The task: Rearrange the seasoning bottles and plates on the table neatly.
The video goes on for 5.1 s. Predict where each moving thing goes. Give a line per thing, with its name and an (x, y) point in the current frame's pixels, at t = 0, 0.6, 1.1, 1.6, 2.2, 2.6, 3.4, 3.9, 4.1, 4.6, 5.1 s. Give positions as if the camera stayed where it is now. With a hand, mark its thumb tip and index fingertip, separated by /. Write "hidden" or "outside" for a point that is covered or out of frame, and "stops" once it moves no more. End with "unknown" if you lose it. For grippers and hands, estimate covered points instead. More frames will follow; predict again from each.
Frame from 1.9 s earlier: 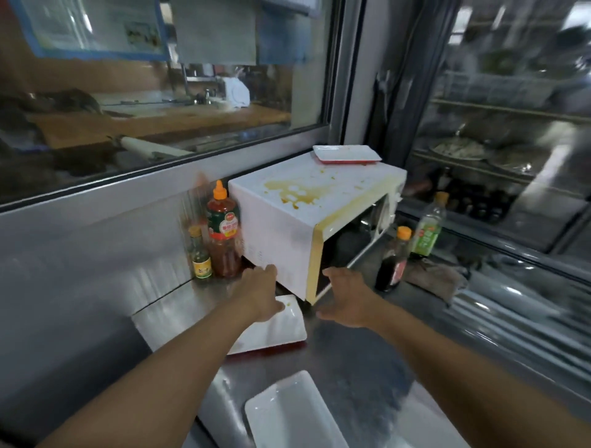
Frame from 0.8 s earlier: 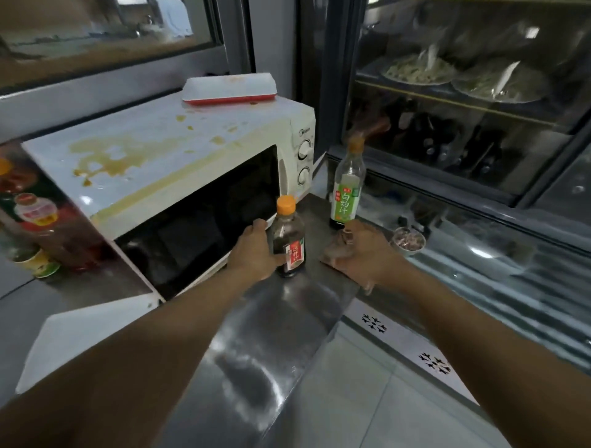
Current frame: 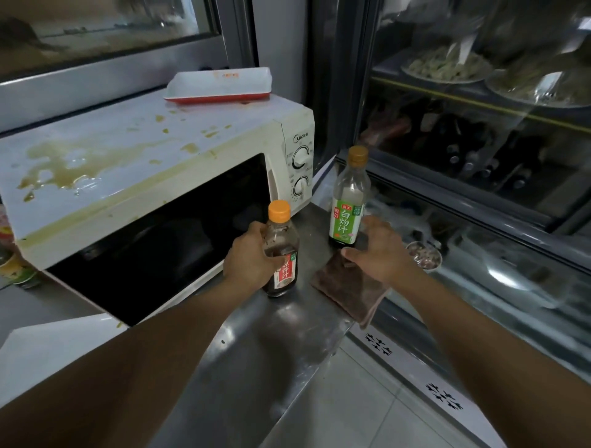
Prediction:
sauce bottle with red label and orange cap: (280, 250) (289, 221) (258, 222) (139, 231) outside outside outside outside outside outside outside
tall sauce bottle with green label: (350, 200) (350, 199) (335, 183) (270, 174) outside outside outside outside outside outside outside
left hand: (285, 259)/(269, 232) (297, 229)/(278, 203) (265, 231)/(245, 199) (152, 233)/(102, 189) outside outside outside outside outside outside outside
right hand: (341, 248)/(358, 218) (343, 200)/(366, 182) (326, 182)/(347, 167) (250, 165)/(283, 138) outside outside outside outside outside outside outside/(8, 279)

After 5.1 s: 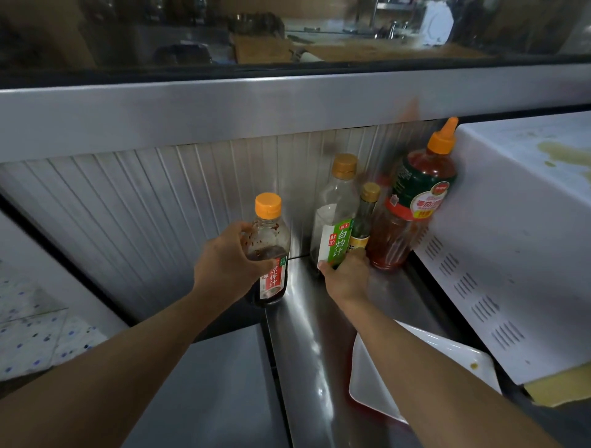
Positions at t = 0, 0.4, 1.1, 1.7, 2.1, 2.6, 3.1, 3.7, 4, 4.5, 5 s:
sauce bottle with red label and orange cap: (269, 250) (277, 241) (296, 232) stops
left hand: (275, 263)/(256, 230) (282, 255)/(264, 221) (300, 243)/(282, 215) (295, 263)/(279, 245) (289, 262)/(275, 249) (291, 305)/(275, 274) (342, 381)/(332, 321) outside/(549, 446) outside outside outside
right hand: (320, 260)/(350, 250) (314, 256)/(348, 245) (339, 285)/(355, 255) (345, 299)/(358, 260) (349, 304)/(363, 264) (355, 316)/(368, 263) (420, 409)/(438, 328) outside outside outside outside

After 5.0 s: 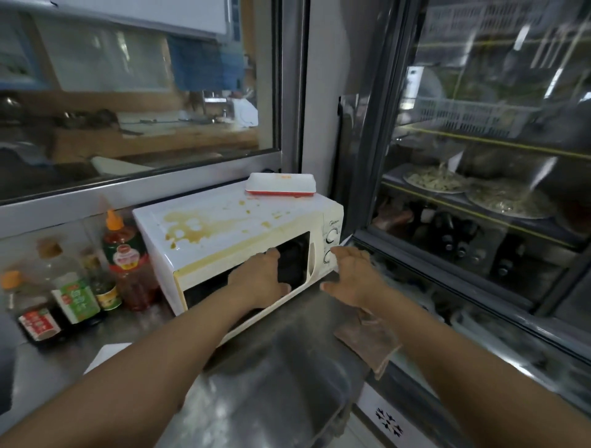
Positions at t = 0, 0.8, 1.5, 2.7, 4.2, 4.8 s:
white rectangular plate with red underside and orange logo: (281, 185) (282, 183) (276, 187) (74, 361) outside outside
left hand: (290, 283)/(277, 250) (259, 184)/(246, 175) (245, 188)/(242, 185) outside outside outside
right hand: (319, 283)/(331, 247) (308, 181)/(316, 173) (309, 178)/(308, 174) (150, 294)/(138, 288) outside (119, 426)/(119, 429)

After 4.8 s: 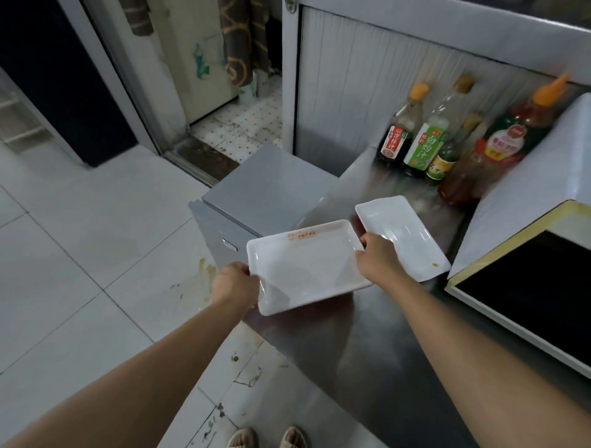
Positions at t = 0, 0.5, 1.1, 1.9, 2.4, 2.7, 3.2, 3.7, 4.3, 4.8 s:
white rectangular plate with red underside and orange logo: (307, 266) (355, 229) (398, 227) (399, 229) (392, 221) (378, 187) (381, 177) (383, 175) stops
white rectangular plate with red underside: hidden hidden hidden hidden (370, 232) (359, 202) (365, 193) (368, 193) (366, 179) (366, 179)
white rectangular plate with red underside: (404, 236) (404, 236) hidden hidden (368, 241) (358, 210) (365, 199) (367, 197) (364, 180) (364, 180)
left hand: (248, 280)/(258, 278) (299, 215)/(306, 217) (372, 189)/(369, 191) (377, 197)/(377, 198) (366, 191)/(356, 197) (346, 168)/(340, 174) (348, 163)/(344, 167) (352, 166)/(345, 167) (343, 174)/(355, 155) (398, 256)/(422, 228)
right hand: (363, 251)/(361, 253) (417, 244)/(415, 246) (439, 275)/(442, 272) (428, 274)/(431, 276) (417, 263)/(429, 265) (408, 218)/(416, 219) (414, 203)/(423, 200) (405, 196)/(423, 195) (371, 211)/(409, 186) (436, 315)/(497, 293)

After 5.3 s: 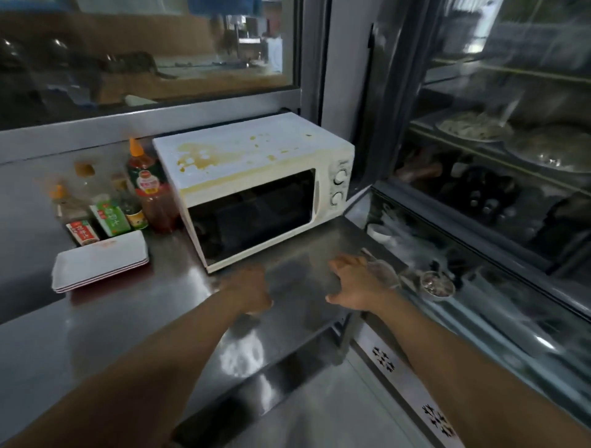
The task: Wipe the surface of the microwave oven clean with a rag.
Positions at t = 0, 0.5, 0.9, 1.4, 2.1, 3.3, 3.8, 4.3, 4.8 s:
brown rag: (380, 274) (380, 274) (360, 280) (355, 291) (344, 219) (314, 164) (300, 154) (286, 146) (267, 161)
left hand: (272, 299)/(261, 268) (330, 275)/(322, 249) (338, 268)/(331, 246) (338, 263)/(330, 245) (338, 228)/(331, 222) (287, 143)/(283, 132) (267, 147)/(271, 143) (254, 143)/(256, 140) (236, 140)/(231, 134)
right hand: (324, 294)/(328, 260) (380, 283)/(382, 258) (380, 270)/(381, 257) (374, 266)/(375, 257) (364, 195)/(355, 188) (314, 140)/(310, 132) (294, 138)/(286, 132) (280, 133)/(272, 126) (265, 145)/(245, 139)

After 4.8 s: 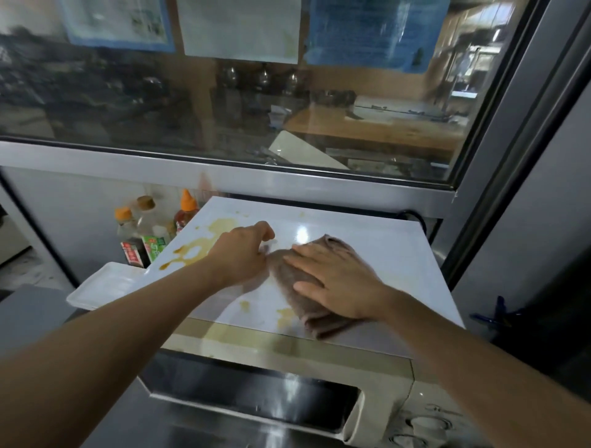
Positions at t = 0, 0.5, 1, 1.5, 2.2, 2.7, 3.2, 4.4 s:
brown rag: (319, 285) (275, 270) (259, 247) (224, 255) (221, 270) (258, 293) (301, 340) (385, 362)
left hand: (264, 248)/(270, 233) (213, 235)/(222, 220) (185, 237)/(200, 219) (163, 247)/(174, 232) (131, 284)/(144, 259) (124, 295)/(134, 266) (170, 309)/(191, 288) (225, 330)/(252, 307)
right hand: (296, 279)/(285, 249) (256, 265)/(252, 237) (243, 239)/(240, 220) (204, 252)/(198, 231) (214, 260)/(183, 255) (238, 284)/(238, 264) (278, 346)/(289, 300) (359, 366)/(364, 317)

